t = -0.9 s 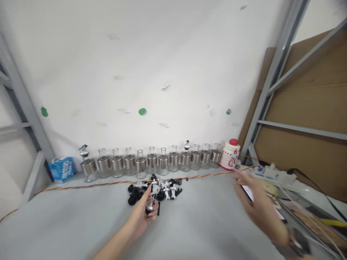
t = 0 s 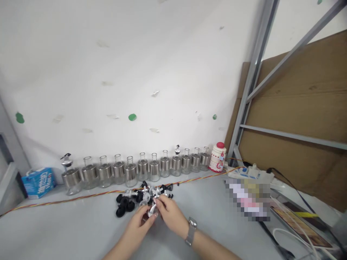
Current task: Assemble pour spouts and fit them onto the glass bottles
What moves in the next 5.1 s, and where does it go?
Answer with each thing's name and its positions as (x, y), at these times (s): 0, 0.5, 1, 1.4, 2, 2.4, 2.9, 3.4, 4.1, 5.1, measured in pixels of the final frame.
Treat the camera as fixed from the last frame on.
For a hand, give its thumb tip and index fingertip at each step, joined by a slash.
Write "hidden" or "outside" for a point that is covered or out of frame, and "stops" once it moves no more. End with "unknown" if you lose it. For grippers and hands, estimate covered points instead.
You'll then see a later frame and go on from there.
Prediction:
silver and black pour spout: (152, 210) (146, 207) (143, 201) (145, 195) (150, 202) (151, 205) (150, 206) (147, 205) (143, 207) (144, 192)
glass bottle with steel sleeve: (165, 165) (165, 164) (168, 167) (150, 236) (151, 240) (150, 242) (149, 243) (146, 240) (147, 240) (147, 233)
left hand: (157, 215)/(157, 213) (152, 210)/(148, 202) (146, 202)/(145, 196) (146, 195)/(149, 190) (154, 206)/(155, 199) (155, 207)/(157, 202) (153, 209)/(159, 198) (149, 206)/(156, 197) (149, 203)/(152, 194) (145, 205)/(143, 193)
right hand: (156, 200)/(155, 209) (164, 159)/(167, 156) (166, 168)/(168, 160) (149, 228)/(149, 217) (149, 227)/(150, 216) (149, 227)/(150, 217) (149, 228)/(149, 218) (167, 212)/(160, 204) (144, 196)/(131, 200) (140, 205)/(139, 200)

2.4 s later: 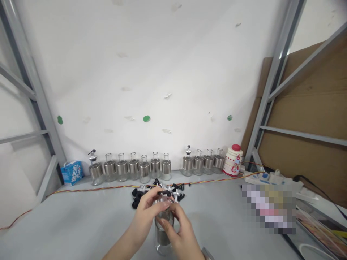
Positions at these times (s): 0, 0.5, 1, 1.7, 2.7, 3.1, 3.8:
silver and black pour spout: (165, 199) (164, 200) (161, 199) (157, 200) (157, 187) (158, 187) (163, 196)
glass bottle with steel sleeve: (164, 231) (163, 232) (161, 228) (161, 229) (161, 224) (162, 225) (164, 224)
left hand: (169, 201)/(170, 197) (167, 203)/(171, 193) (163, 200)/(169, 192) (163, 197)/(165, 189) (159, 199)/(157, 188) (159, 197)/(158, 184) (167, 197)/(169, 190)
right hand: (162, 219)/(163, 210) (163, 219)/(163, 211) (179, 207)/(173, 200) (158, 190)/(147, 192) (154, 198)/(154, 194) (153, 199)/(157, 196) (173, 196)/(162, 194)

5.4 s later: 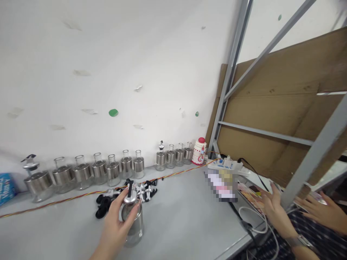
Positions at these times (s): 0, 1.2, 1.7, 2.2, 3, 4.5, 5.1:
silver and black pour spout: (130, 194) (130, 193) (131, 195) (131, 193) (131, 193) (152, 190) (150, 149)
glass bottle with steel sleeve: (133, 221) (133, 221) (133, 220) (129, 220) (129, 220) (148, 222) (149, 164)
left hand: (136, 205)/(128, 190) (137, 204)/(128, 190) (141, 217)/(133, 196) (137, 218)/(132, 198) (137, 219)/(132, 198) (147, 242)/(147, 202) (143, 225)/(143, 202)

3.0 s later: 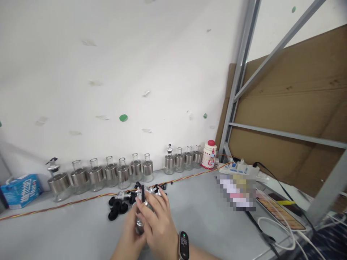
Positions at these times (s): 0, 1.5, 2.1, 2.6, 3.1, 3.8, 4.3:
silver and black pour spout: (142, 196) (162, 194) (158, 152) stops
glass bottle with steel sleeve: (140, 223) (158, 226) (158, 167) stops
glass bottle with steel sleeve: (179, 161) (179, 161) (179, 161) (179, 161) (179, 161) (179, 161) (178, 190)
left hand: (148, 222)/(142, 201) (158, 248)/(157, 206) (154, 230)/(153, 206) (151, 222)/(154, 209) (148, 218)/(152, 209) (137, 219)/(138, 215) (137, 216)/(135, 212)
right hand: (145, 211)/(136, 200) (159, 225)/(162, 199) (154, 166)/(154, 155) (164, 174)/(159, 164) (166, 174)/(159, 169) (178, 150)/(182, 148) (176, 174)/(179, 168)

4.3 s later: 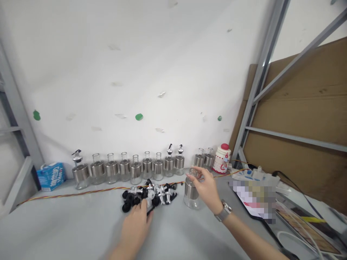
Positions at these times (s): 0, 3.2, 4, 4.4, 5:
glass bottle with steel sleeve: (191, 191) (203, 182) (193, 180) (191, 180) (190, 181)
left hand: (149, 211)/(147, 208) (144, 186)/(143, 177) (151, 206)/(150, 204) unknown
right hand: (189, 175)/(192, 169) (217, 170)/(219, 158) (190, 178)/(195, 170) (188, 179)/(192, 171) (187, 179)/(191, 172)

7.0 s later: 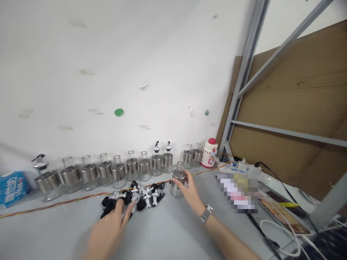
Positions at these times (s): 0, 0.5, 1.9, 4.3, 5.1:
glass bottle with steel sleeve: (178, 181) (176, 181) (174, 193) stops
right hand: (177, 180)/(183, 170) (176, 181)/(180, 171) (190, 169)/(182, 169) unknown

